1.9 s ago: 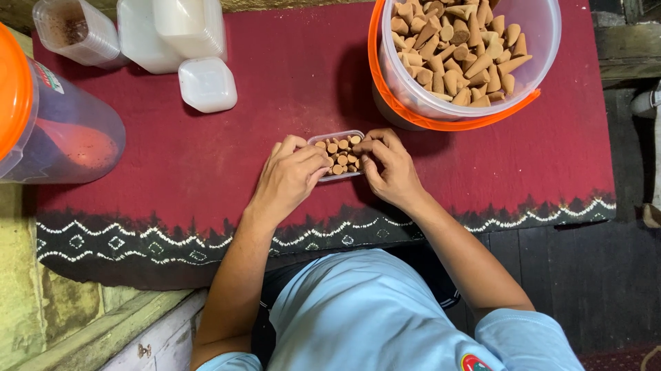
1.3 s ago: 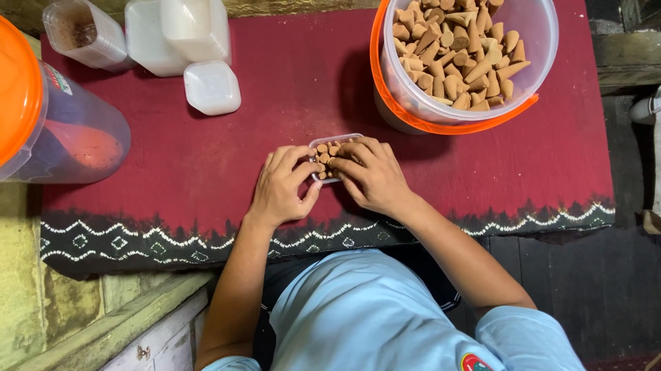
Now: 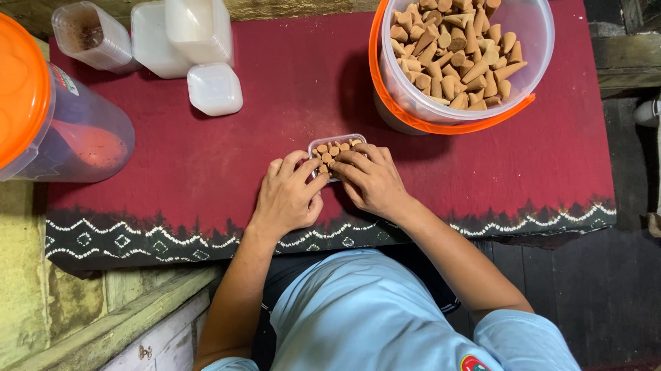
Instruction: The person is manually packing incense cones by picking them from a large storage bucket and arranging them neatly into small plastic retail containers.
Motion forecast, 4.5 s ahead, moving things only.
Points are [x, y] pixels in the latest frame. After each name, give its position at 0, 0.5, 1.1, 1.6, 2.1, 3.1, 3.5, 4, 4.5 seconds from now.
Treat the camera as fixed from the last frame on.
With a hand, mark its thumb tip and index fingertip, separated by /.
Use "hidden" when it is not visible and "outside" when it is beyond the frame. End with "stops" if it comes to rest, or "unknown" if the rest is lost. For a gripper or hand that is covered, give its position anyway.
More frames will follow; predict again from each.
left hand: [316, 189]/[327, 175] [309, 190]/[326, 173] [305, 189]/[322, 171] [307, 187]/[321, 172] [308, 184]/[319, 172] [303, 185]/[317, 166] [300, 179]/[313, 160] [329, 179]/[332, 165] [334, 185]/[336, 158]
right hand: [341, 175]/[333, 168] [341, 176]/[333, 168] [342, 177]/[332, 170] [344, 177]/[334, 168] [344, 176]/[335, 168] [333, 181]/[328, 171] [349, 170]/[343, 158] [352, 176]/[348, 159] [350, 180]/[350, 150]

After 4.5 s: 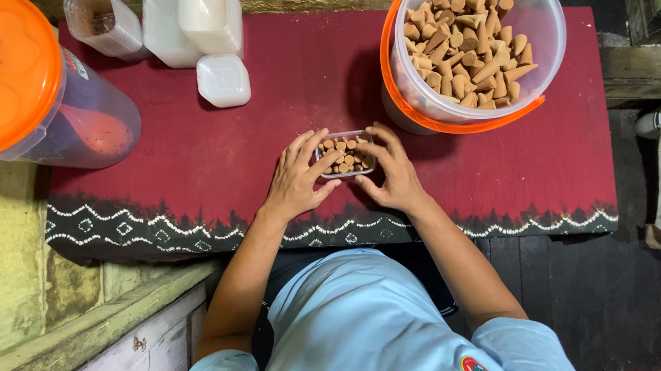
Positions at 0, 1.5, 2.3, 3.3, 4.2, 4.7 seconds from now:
small clear rectangular container of incense cones: [345, 154] [344, 161] [333, 123] [336, 147] [337, 146] [342, 147]
left hand: [339, 180]/[342, 153] [335, 184]/[321, 133] [323, 151]/[318, 101] [321, 181]/[320, 147] [323, 178]/[330, 157] [320, 176]/[332, 124]
right hand: [356, 175]/[357, 146] [357, 181]/[369, 128] [353, 141]/[357, 96] [342, 175]/[325, 164] [365, 162]/[360, 161] [387, 171]/[380, 170]

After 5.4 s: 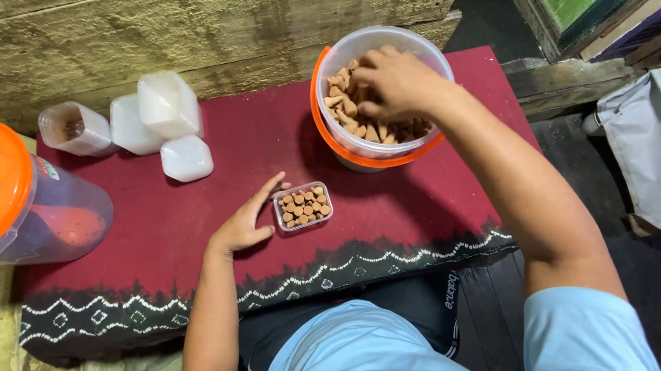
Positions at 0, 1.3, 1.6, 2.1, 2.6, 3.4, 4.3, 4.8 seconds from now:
tan incense cone: hidden hidden hidden [354, 113] [327, 183] [293, 208] [305, 207] [294, 207]
left hand: [273, 229]/[283, 175] [261, 189]/[274, 183] [263, 188]/[276, 183] [260, 188]/[272, 183] [266, 202]/[273, 192] [273, 225]/[282, 221] [267, 230]/[282, 220] [274, 241]/[288, 225]
right hand: [362, 114]/[349, 90] [364, 89]/[364, 80] [361, 91]/[360, 79] [339, 128]/[345, 137] [328, 185]/[330, 190] [297, 212]/[291, 203] [306, 210]/[306, 203] [296, 207]/[296, 201]

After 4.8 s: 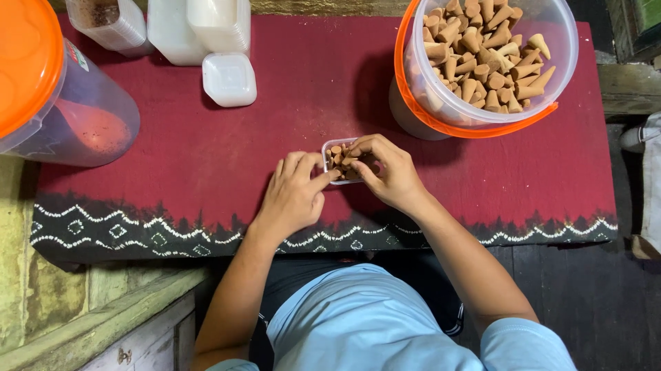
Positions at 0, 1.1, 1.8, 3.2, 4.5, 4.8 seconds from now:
left hand: [314, 192]/[331, 179] [310, 192]/[332, 177] [335, 187]/[337, 173] [343, 192]/[343, 152] [346, 190]/[357, 172] [344, 189]/[351, 158]
right hand: [351, 161]/[352, 155] [340, 163]/[335, 163] [379, 177]/[373, 170] [370, 186]/[368, 143] [373, 178]/[369, 169] [388, 182]/[384, 165]

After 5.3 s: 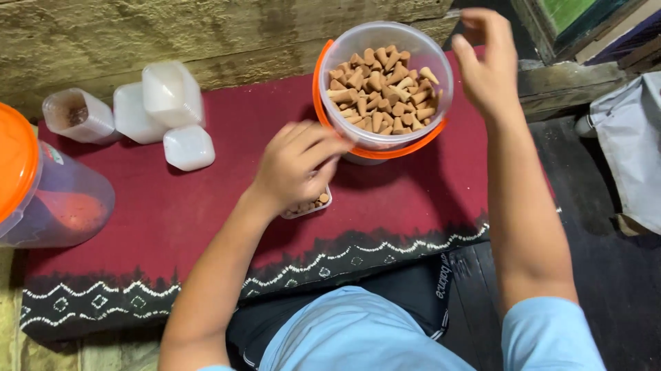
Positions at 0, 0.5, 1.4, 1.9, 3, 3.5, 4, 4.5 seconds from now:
left hand: [332, 155]/[345, 148] [384, 125]/[415, 97] [377, 68]/[393, 51] [386, 131]/[397, 93] [363, 123]/[386, 113] [380, 122]/[396, 98] [370, 72]/[381, 46] [337, 88]/[323, 74]
right hand: [458, 43]/[459, 23] [425, 34]/[412, 39] [425, 35]/[413, 39] [424, 35]/[414, 44] [423, 34]/[413, 42] [422, 35]/[413, 43] [424, 35]/[414, 41] [438, 44]/[427, 40]

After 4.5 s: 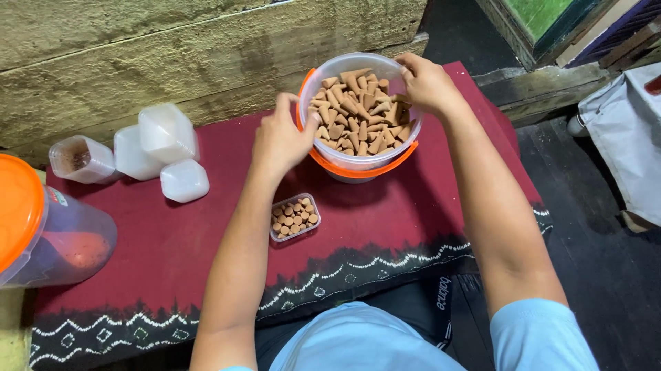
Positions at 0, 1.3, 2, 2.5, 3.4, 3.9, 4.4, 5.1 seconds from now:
left hand: [312, 115]/[299, 104] [309, 115]/[306, 92] [316, 106]/[317, 77] [315, 110]/[331, 74] [308, 104]/[322, 74] [313, 109]/[329, 74] stops
right hand: [403, 68]/[393, 64] [416, 108]/[408, 81] [412, 96]/[413, 86] [388, 104]/[383, 95] [368, 127]/[369, 121] [366, 119]/[369, 106] [349, 140]/[340, 123] [359, 119]/[348, 101]

